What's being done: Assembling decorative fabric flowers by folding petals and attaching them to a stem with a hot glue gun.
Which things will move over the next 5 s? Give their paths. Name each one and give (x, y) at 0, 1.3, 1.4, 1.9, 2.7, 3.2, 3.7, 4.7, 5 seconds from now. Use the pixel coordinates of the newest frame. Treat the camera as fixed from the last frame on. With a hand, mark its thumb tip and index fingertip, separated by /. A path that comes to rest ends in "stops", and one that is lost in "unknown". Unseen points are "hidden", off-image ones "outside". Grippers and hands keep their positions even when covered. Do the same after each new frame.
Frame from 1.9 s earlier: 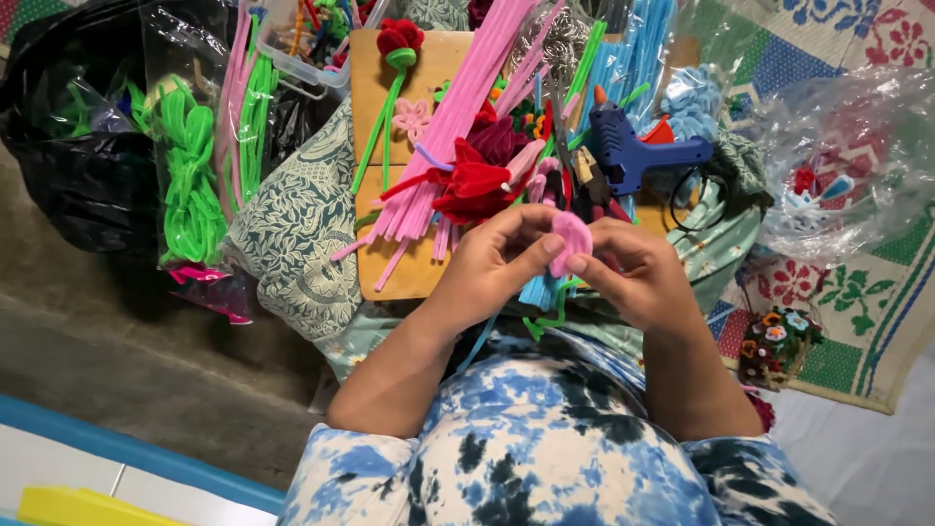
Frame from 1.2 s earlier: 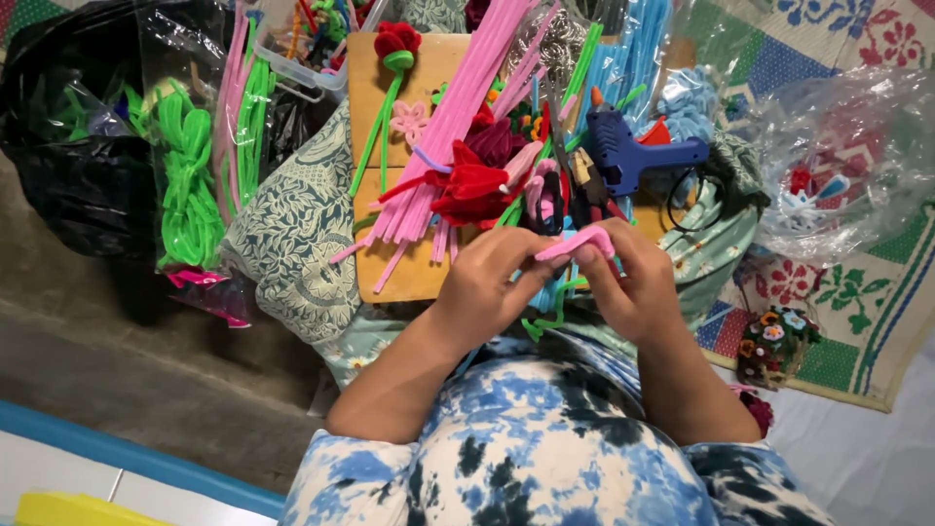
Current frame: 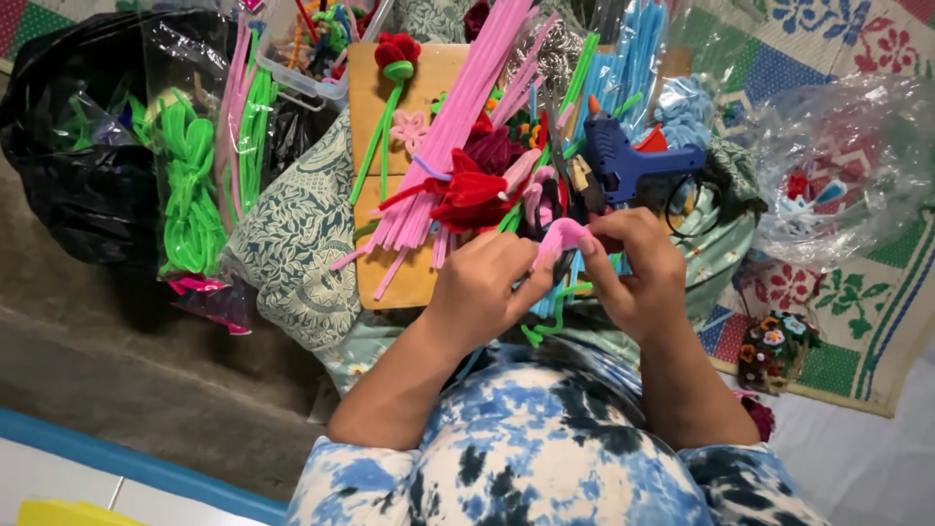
pink pipe-cleaner petal: (564, 240) (556, 271) (557, 272) (556, 278) (558, 277) (559, 276) (544, 259) (516, 234) (491, 213)
left hand: (559, 259)/(524, 277) (550, 266)/(560, 243) (549, 267)/(561, 244) (550, 268)/(563, 247) (552, 269)/(562, 246) (554, 270)/(565, 247) (558, 256)/(556, 231) (520, 235)/(514, 223) (499, 217)/(493, 199)
right hand: (580, 244)/(586, 232) (590, 284)/(583, 272) (586, 286)/(581, 276) (589, 298)/(582, 298) (590, 294)/(584, 288) (587, 290)/(582, 284) (556, 276)/(560, 236) (582, 241)/(570, 217) (545, 207)/(539, 178)

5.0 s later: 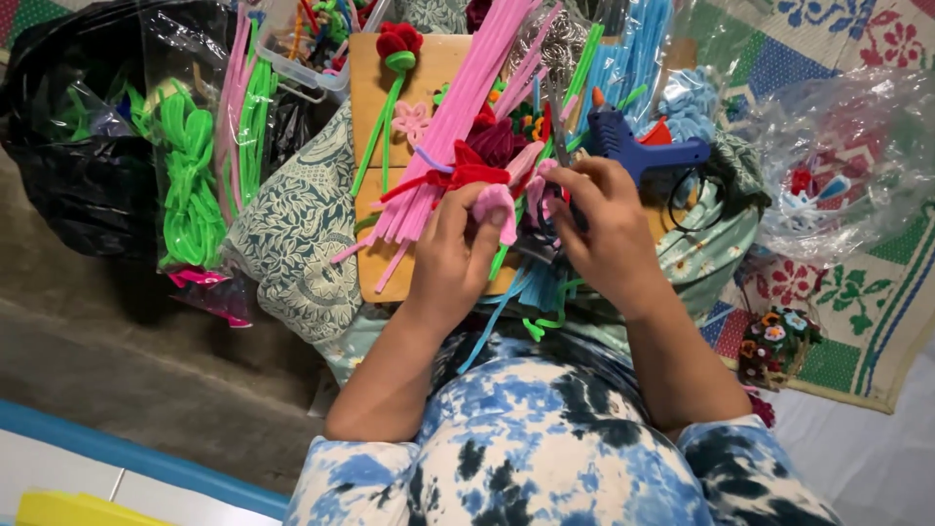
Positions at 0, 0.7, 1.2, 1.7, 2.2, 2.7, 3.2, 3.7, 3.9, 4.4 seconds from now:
pink pipe-cleaner petal: (495, 209) (506, 214) (538, 219) (517, 214) (501, 216) (518, 222) (524, 225) (515, 224) (496, 208) (484, 205)
pink pipe-cleaner petal: (541, 187) (566, 183) (578, 186) (541, 189) (542, 204) (560, 211) (573, 212) (553, 224) (531, 200) (528, 173)
left hand: (503, 213)/(497, 194) (513, 228)/(503, 208) (558, 227)/(552, 167) (536, 224)/(529, 177) (525, 227)/(538, 188) (529, 240)/(542, 197) (549, 237)/(553, 202) (536, 242)/(538, 200) (508, 222)/(507, 189) (505, 199)/(493, 187)
right hand: (549, 204)/(543, 174) (581, 184)/(579, 185) (590, 190)/(594, 181) (537, 239)/(586, 150) (554, 225)/(562, 182) (564, 216)/(563, 212) (568, 219)/(562, 206) (553, 222)/(551, 211) (581, 213)/(584, 178) (644, 187)/(645, 143)

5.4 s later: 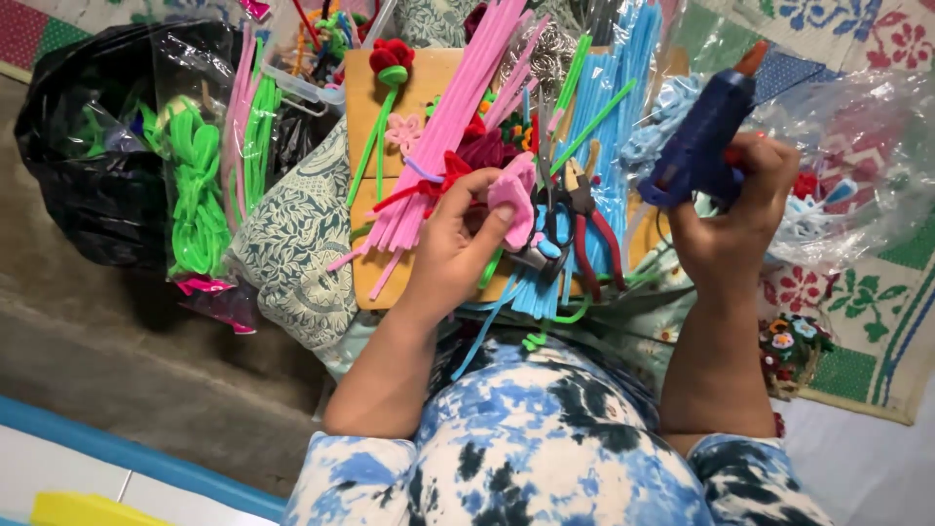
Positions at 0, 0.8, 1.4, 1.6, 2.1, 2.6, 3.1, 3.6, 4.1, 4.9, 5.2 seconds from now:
pink pipe-cleaner petal: (510, 209) (514, 211) (515, 218) (515, 219) (510, 214) (502, 209) (465, 201) (464, 205) (474, 215) (510, 230) (514, 229)
pink pipe-cleaner petal: (519, 174) (519, 174) (519, 174) (519, 174) (519, 174) (519, 174) (519, 174) (519, 174) (542, 199) (564, 222) (563, 225)
blue hot glue gun: (704, 139) (634, 234) (627, 240) (628, 240) (628, 241) (619, 249) (640, 175) (618, 159) stops
left hand: (508, 217)/(506, 178) (509, 205)/(506, 186) (518, 211)/(517, 192) (518, 212)/(520, 192) (503, 211)/(499, 191) (492, 205)/(490, 189) (457, 198)/(447, 177) (455, 205)/(446, 184) (479, 214)/(471, 194) (516, 229)/(510, 209) (521, 227)/(515, 206)
right hand: (672, 185)/(727, 141) (634, 272)/(612, 287) (619, 277)/(622, 301) (621, 273)/(623, 302) (624, 273)/(615, 284) (620, 272)/(613, 265) (636, 217)/(652, 180) (574, 193)/(583, 159) (560, 209)/(578, 197) (571, 224)/(576, 195) (567, 221)/(560, 197)

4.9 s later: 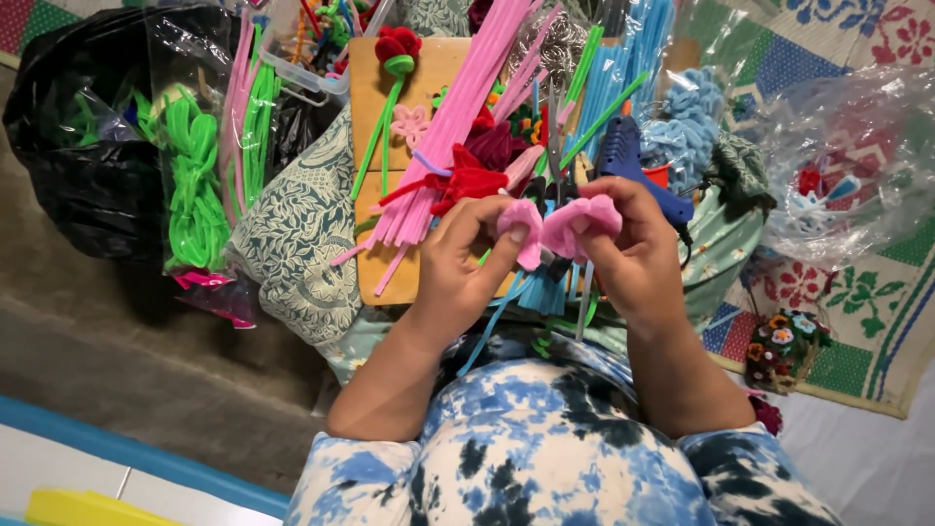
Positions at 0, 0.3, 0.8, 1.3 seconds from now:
right hand: (578, 226)/(585, 197) (575, 223)/(569, 199) (590, 226)/(574, 187) (606, 246)/(567, 190)

